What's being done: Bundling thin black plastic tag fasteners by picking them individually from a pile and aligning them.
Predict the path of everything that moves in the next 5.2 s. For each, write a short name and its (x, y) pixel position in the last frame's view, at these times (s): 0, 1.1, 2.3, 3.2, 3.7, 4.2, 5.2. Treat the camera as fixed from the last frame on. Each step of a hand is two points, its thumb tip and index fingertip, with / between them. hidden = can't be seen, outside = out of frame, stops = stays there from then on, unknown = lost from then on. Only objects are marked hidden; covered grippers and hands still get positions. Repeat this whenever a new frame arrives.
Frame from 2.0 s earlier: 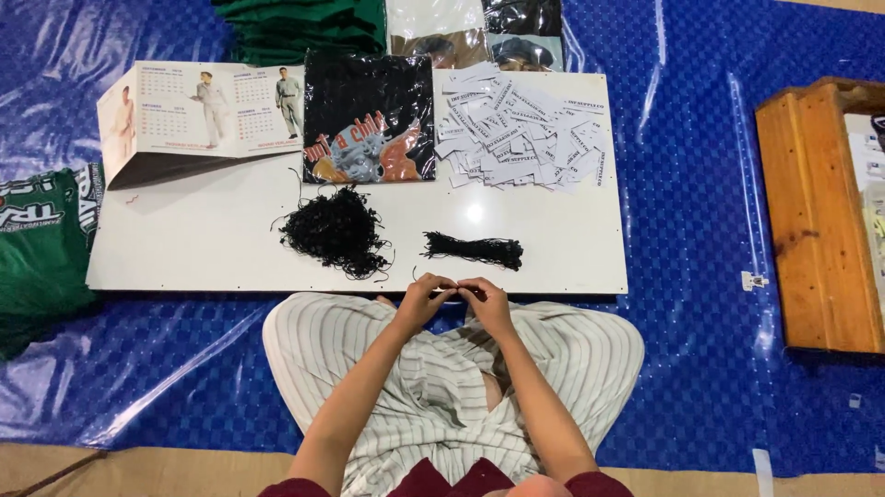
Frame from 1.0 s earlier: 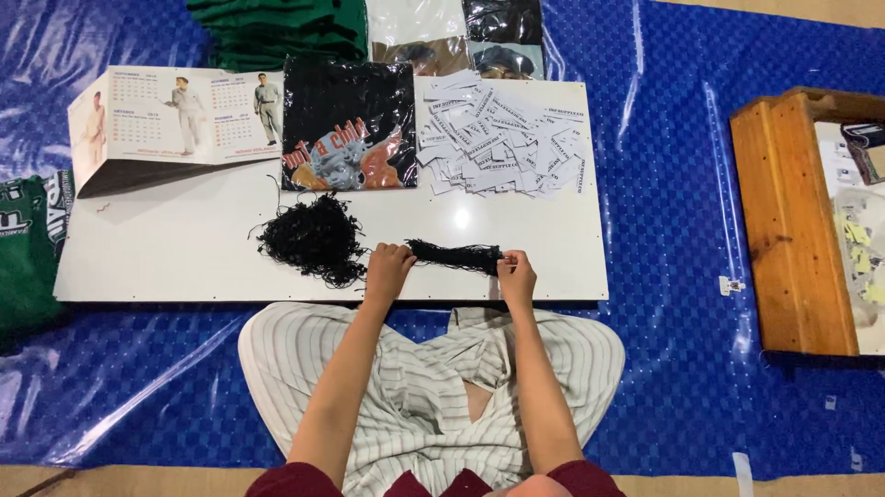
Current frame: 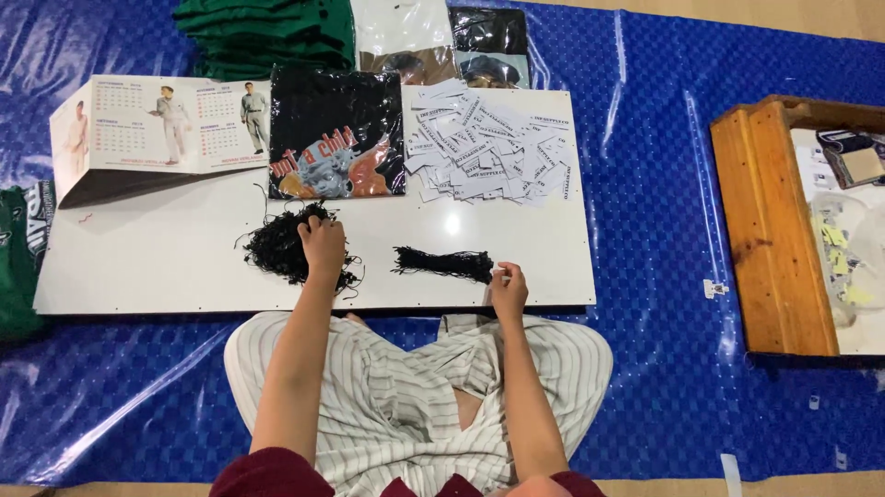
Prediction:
thin black tag fastener: hidden hidden (356, 256) (358, 263) (364, 262) (378, 267) (433, 292)
left hand: (341, 238)/(334, 233) (364, 254)/(356, 258) (359, 276)/(364, 270) (359, 283)/(359, 278) (373, 277)/(374, 273) (397, 284)/(404, 277) (413, 293)/(419, 289)
right hand: (499, 271)/(500, 266) (490, 281)/(492, 272) (482, 287)/(480, 278) (483, 285)/(482, 276) (486, 284)/(487, 275) (469, 292)/(468, 283) (455, 291)/(453, 287)

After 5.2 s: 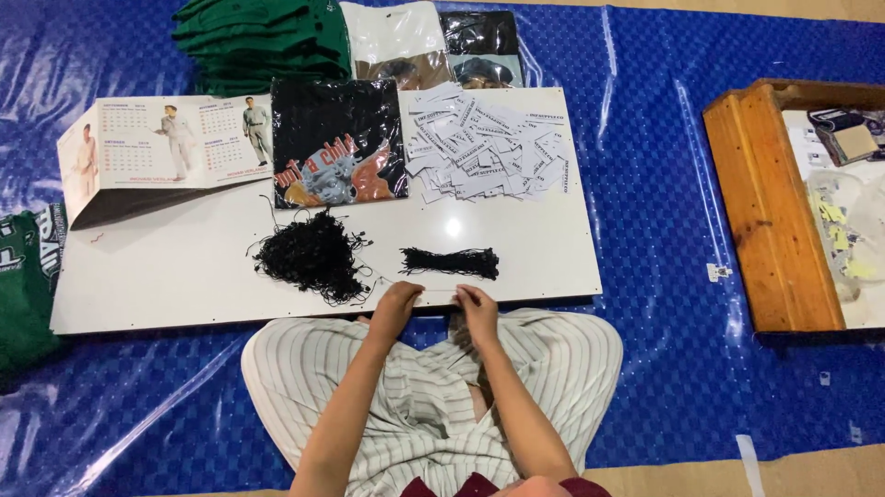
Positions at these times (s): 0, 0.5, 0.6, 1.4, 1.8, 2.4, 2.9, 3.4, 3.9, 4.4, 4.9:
thin black tag fastener: (438, 290) (452, 271) (451, 271) (417, 284) (419, 281) (426, 282) (431, 283) (437, 274) (447, 262) hidden hidden
left hand: (418, 292)/(424, 288) (411, 270)/(409, 268) (409, 271)/(405, 269) (371, 278)/(370, 272) (383, 274)/(380, 269) (461, 315)/(462, 313) (409, 274)/(407, 273) (400, 270)/(395, 261) (414, 260)/(410, 258) (415, 263)/(410, 254) (365, 292)/(362, 276)
right hand: (459, 288)/(458, 284) (496, 266)/(495, 262) (493, 266)/(493, 262) (464, 291)/(461, 290) (461, 289)/(457, 288) (427, 301)/(424, 300) (455, 292)/(448, 296) (467, 278)/(465, 274) (479, 257)/(478, 253) (484, 255)/(485, 250) (486, 266)/(487, 258)

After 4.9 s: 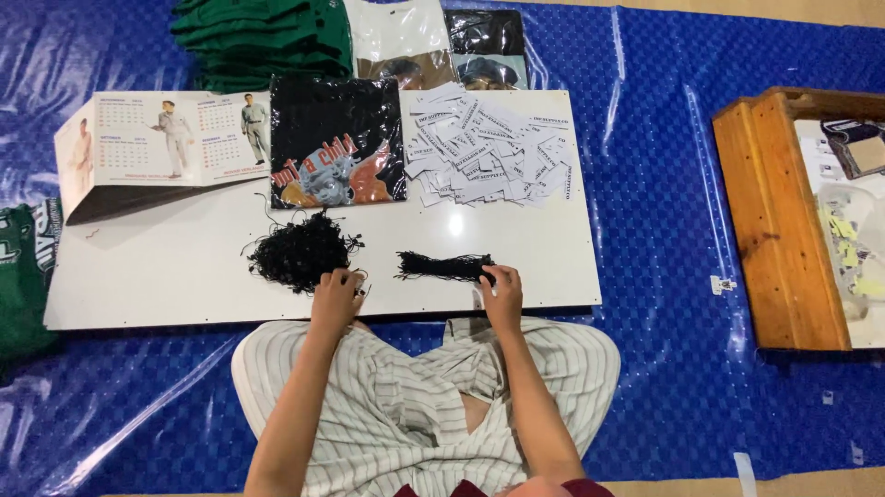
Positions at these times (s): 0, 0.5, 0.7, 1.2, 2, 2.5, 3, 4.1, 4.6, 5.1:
thin black tag fastener: hidden (368, 280) (385, 286) (424, 308) (447, 271) hidden hidden hidden hidden hidden
thin black tag fastener: hidden hidden hidden hidden hidden hidden (367, 288) (389, 286) (404, 307) (394, 285)
left hand: (360, 297)/(357, 281) (369, 288)/(368, 282) (388, 292)/(388, 287) (427, 310)/(426, 308) (403, 268)/(405, 265) (405, 269)/(401, 261) (363, 299)/(366, 292) (392, 296)/(407, 289) (404, 293)/(403, 289) (355, 263)/(357, 259)
right hand: (482, 276)/(484, 268) (473, 287)/(472, 278) (461, 293)/(461, 285) (429, 306)/(426, 301) (495, 268)/(496, 266) (491, 269)/(496, 264) (489, 276)/(493, 270) (460, 291)/(458, 280) (394, 338)/(393, 333) (428, 289)/(421, 287)

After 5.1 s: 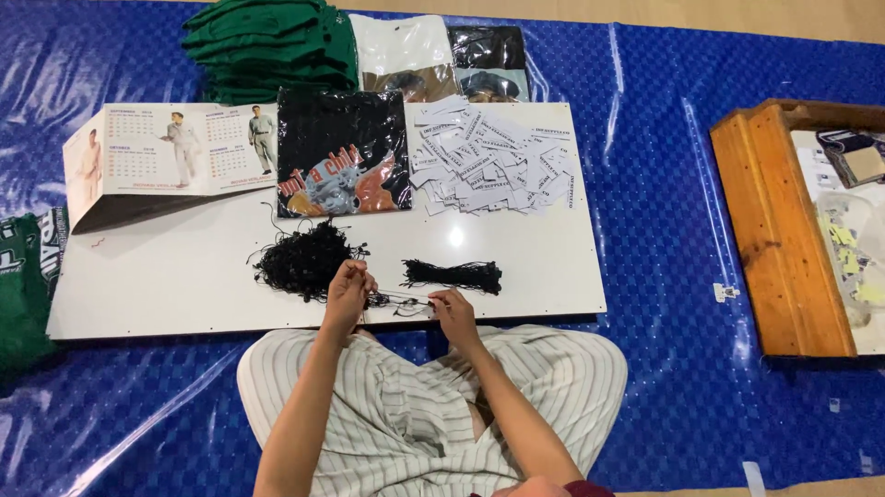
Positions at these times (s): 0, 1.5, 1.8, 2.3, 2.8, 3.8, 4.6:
thin black tag fastener: (400, 294) (429, 287) (428, 288) (431, 307) (450, 287) hidden hidden
left hand: (361, 272)/(363, 268) (400, 291)/(401, 285) (351, 274)/(350, 269) (438, 328)/(437, 300) (409, 289)/(409, 288) (410, 280)/(399, 252) (326, 253)/(322, 253)
right hand: (434, 298)/(427, 296) (461, 290)/(455, 286) (471, 291)/(463, 290) (442, 308)/(437, 304) (496, 283)/(492, 281) (497, 272)/(499, 269) (503, 278)/(502, 273)

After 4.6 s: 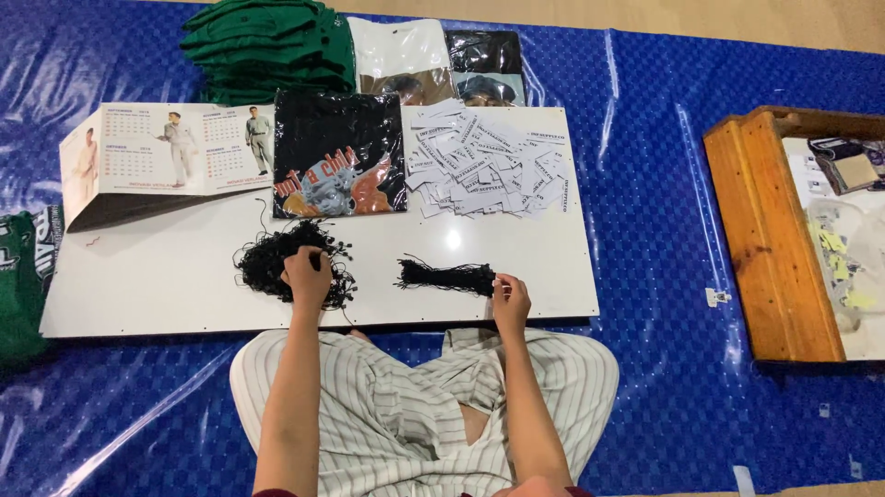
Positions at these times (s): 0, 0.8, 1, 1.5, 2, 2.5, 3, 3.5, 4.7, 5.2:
thin black tag fastener: hidden (350, 255) (336, 252) (402, 284) (407, 299) (424, 291) (444, 288) (450, 275) hidden hidden
left hand: (322, 254)/(318, 254) (357, 261)/(355, 256) (330, 256)/(330, 252) (398, 290)/(399, 283) (409, 303)/(408, 298) (396, 290)/(393, 288) (399, 291)/(398, 289) (412, 277)/(409, 275) (420, 285)/(424, 268) (417, 284)/(421, 279)
right hand: (498, 281)/(497, 276) (492, 284)/(489, 277) (492, 284)/(489, 277) (446, 295)/(445, 287) (410, 299)/(409, 297) (471, 285)/(469, 287) (495, 281)/(494, 283) (499, 272)/(497, 270) (462, 298)/(459, 270) (473, 290)/(467, 272)

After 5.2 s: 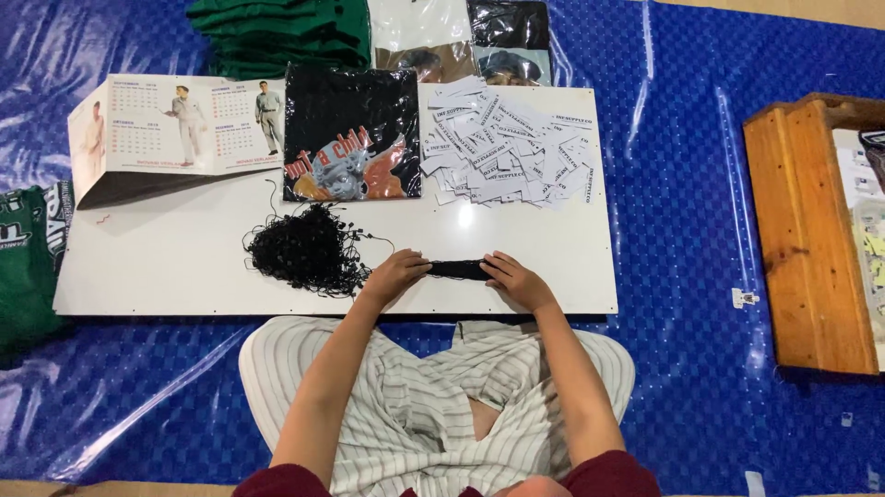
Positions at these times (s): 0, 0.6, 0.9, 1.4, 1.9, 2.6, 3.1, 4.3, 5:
thin black tag fastener: hidden hidden hidden hidden (367, 248) (433, 291) (449, 306) (459, 263) hidden
left hand: (426, 274)/(431, 268) (422, 273)/(429, 257) (382, 282)/(373, 256) (319, 255)/(317, 254) (369, 257)/(364, 261) (425, 298)/(427, 299) (439, 309)/(442, 304) (419, 264)/(416, 261) (421, 284)/(425, 269)
right hand: (484, 283)/(479, 264) (484, 284)/(480, 260) (488, 283)/(484, 257) (502, 291)/(500, 268) (480, 296)/(471, 278) (449, 314)/(446, 292) (459, 307)/(455, 305) (503, 266)/(504, 264) (499, 280)/(504, 272)

